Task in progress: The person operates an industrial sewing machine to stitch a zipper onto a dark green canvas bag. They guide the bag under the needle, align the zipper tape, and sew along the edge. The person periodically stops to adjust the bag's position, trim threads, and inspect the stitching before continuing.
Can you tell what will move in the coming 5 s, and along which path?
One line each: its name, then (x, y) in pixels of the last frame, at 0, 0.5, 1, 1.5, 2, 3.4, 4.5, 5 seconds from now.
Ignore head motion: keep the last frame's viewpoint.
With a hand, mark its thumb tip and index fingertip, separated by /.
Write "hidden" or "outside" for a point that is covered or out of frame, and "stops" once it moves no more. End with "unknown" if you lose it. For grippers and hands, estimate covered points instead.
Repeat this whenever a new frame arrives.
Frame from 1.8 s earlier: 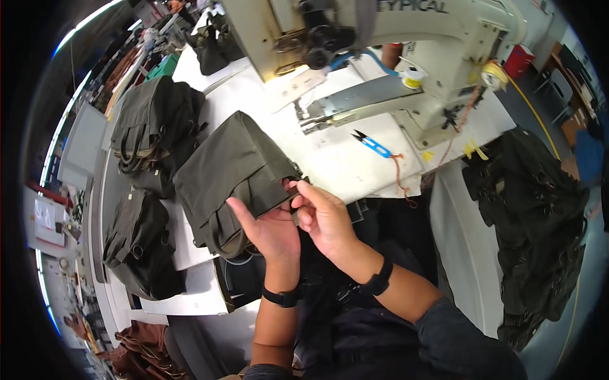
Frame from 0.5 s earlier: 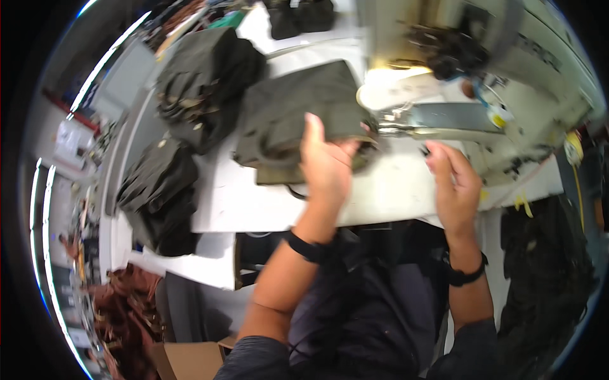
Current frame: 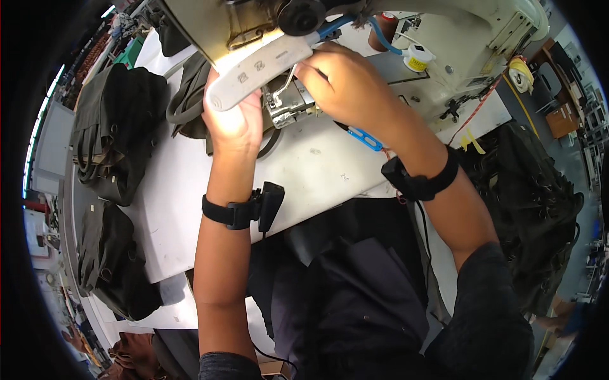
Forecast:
dark green canvas bag with zipper: (202, 100) (198, 102) (200, 98) (200, 111) (195, 115) (212, 100) (203, 115) (204, 119)
left hand: (214, 63)/(233, 42) (204, 53)/(232, 31) (220, 54)/(240, 32) (202, 70)/(221, 54) (200, 104)/(230, 85) (247, 92)/(282, 85) (251, 105)/(259, 97) (257, 110)/(260, 94)
right hand: (303, 68)/(301, 69) (279, 66)/(283, 55) (281, 77)/(280, 71) (287, 83)/(291, 76) (283, 79)/(287, 75) (296, 81)/(293, 72) (278, 75)/(285, 79) (286, 70)/(298, 59)

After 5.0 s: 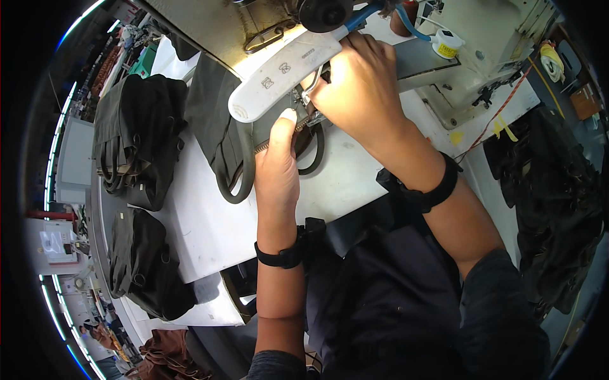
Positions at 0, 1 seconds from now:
dark green canvas bag with zipper: (228, 123) (246, 132)
left hand: (284, 109)/(285, 92) (308, 182)/(303, 179)
right hand: (310, 65)/(321, 52) (313, 74)/(334, 65)

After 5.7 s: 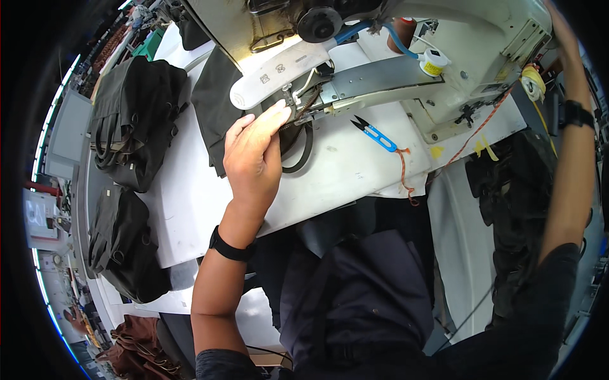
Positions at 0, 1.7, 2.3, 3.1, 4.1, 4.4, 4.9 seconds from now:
dark green canvas bag with zipper: (228, 109) (233, 98) (226, 102) stops
left hand: (275, 130)/(286, 113) (267, 128)/(288, 112) (270, 130)/(287, 112) (258, 130)/(282, 111) (267, 135)/(287, 113) (268, 134)/(286, 110) (272, 141)/(290, 114)

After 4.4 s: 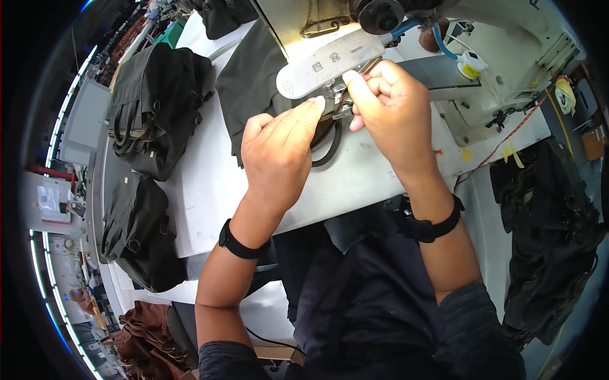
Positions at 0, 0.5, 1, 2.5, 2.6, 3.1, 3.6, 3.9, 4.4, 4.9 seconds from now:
left hand: (300, 128)/(321, 105) (304, 135)/(325, 109) (312, 129)/(324, 112) (319, 121)/(325, 110) (321, 119)/(327, 107) (322, 121)/(326, 110) (314, 116)/(320, 104) (312, 119)/(321, 108) (315, 119)/(325, 107) (317, 119)/(324, 107)
right hand: (347, 76)/(357, 93) (345, 116)/(330, 128) (337, 121)/(328, 125) (348, 95)/(358, 87) (351, 93)/(355, 86) (350, 82)/(351, 94) (349, 74)/(345, 93) (348, 74)/(344, 92) (360, 119)/(348, 94) (357, 120)/(350, 95)

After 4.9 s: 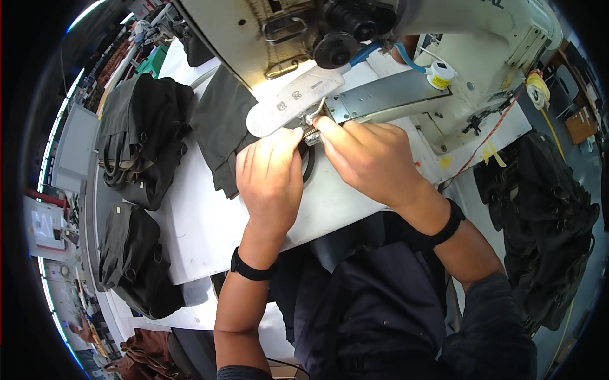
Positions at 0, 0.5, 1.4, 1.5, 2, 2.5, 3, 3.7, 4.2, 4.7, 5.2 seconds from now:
dark green canvas bag with zipper: (228, 128) (228, 126) (228, 127) (225, 127) (236, 137) (256, 199) (255, 199) (281, 220) (285, 224) stops
left hand: (294, 146)/(298, 135) (288, 145)/(296, 135) (287, 143)/(295, 131) (287, 143)/(295, 131) (249, 166)/(262, 120) (255, 131)/(261, 116) (284, 132)/(287, 109) (276, 137)/(279, 138) (285, 138)/(282, 131) (292, 140)/(290, 137) (297, 131)/(298, 124)
right hand: (331, 144)/(322, 121) (326, 136)/(323, 121) (335, 128)/(333, 112) (335, 131)/(333, 113) (325, 152)/(322, 151) (301, 145)/(288, 158) (325, 111)/(328, 130) (314, 112)/(316, 114) (348, 127)/(340, 126) (324, 181)/(326, 198) (332, 191)/(339, 212)

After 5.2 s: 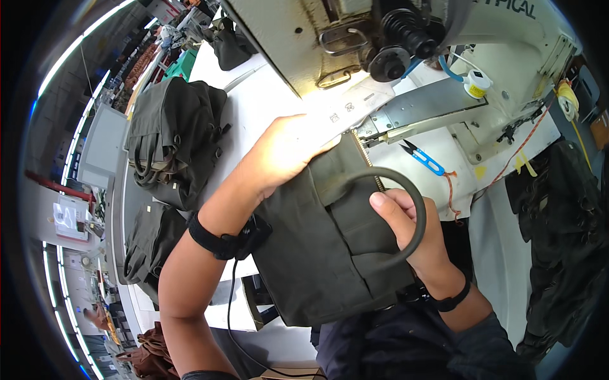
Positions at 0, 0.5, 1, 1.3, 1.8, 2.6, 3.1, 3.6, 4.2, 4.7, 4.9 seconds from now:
dark green canvas bag with zipper: (328, 233) (313, 215) (325, 213) (324, 214) (345, 227) (329, 222) (324, 220) (332, 222) (318, 200) (313, 182) (312, 180)
left hand: (339, 137)/(339, 130) (323, 110)/(329, 106) (341, 91)/(342, 90) (311, 91)/(319, 87) (352, 248)/(344, 227) (373, 258)/(381, 260) (367, 239)/(373, 210) (399, 275)/(365, 203) (401, 252)/(358, 180) (390, 224)/(346, 159) (387, 215)/(344, 155)
right hand: (373, 199)/(379, 219) (363, 167)/(378, 192) (368, 159)/(378, 182) (376, 179)/(371, 193) (396, 228)/(410, 247) (386, 241)/(384, 262) (382, 236)/(389, 255) (379, 253)/(386, 274) (379, 232)/(387, 254) (371, 209)/(384, 234) (369, 199)/(381, 224)

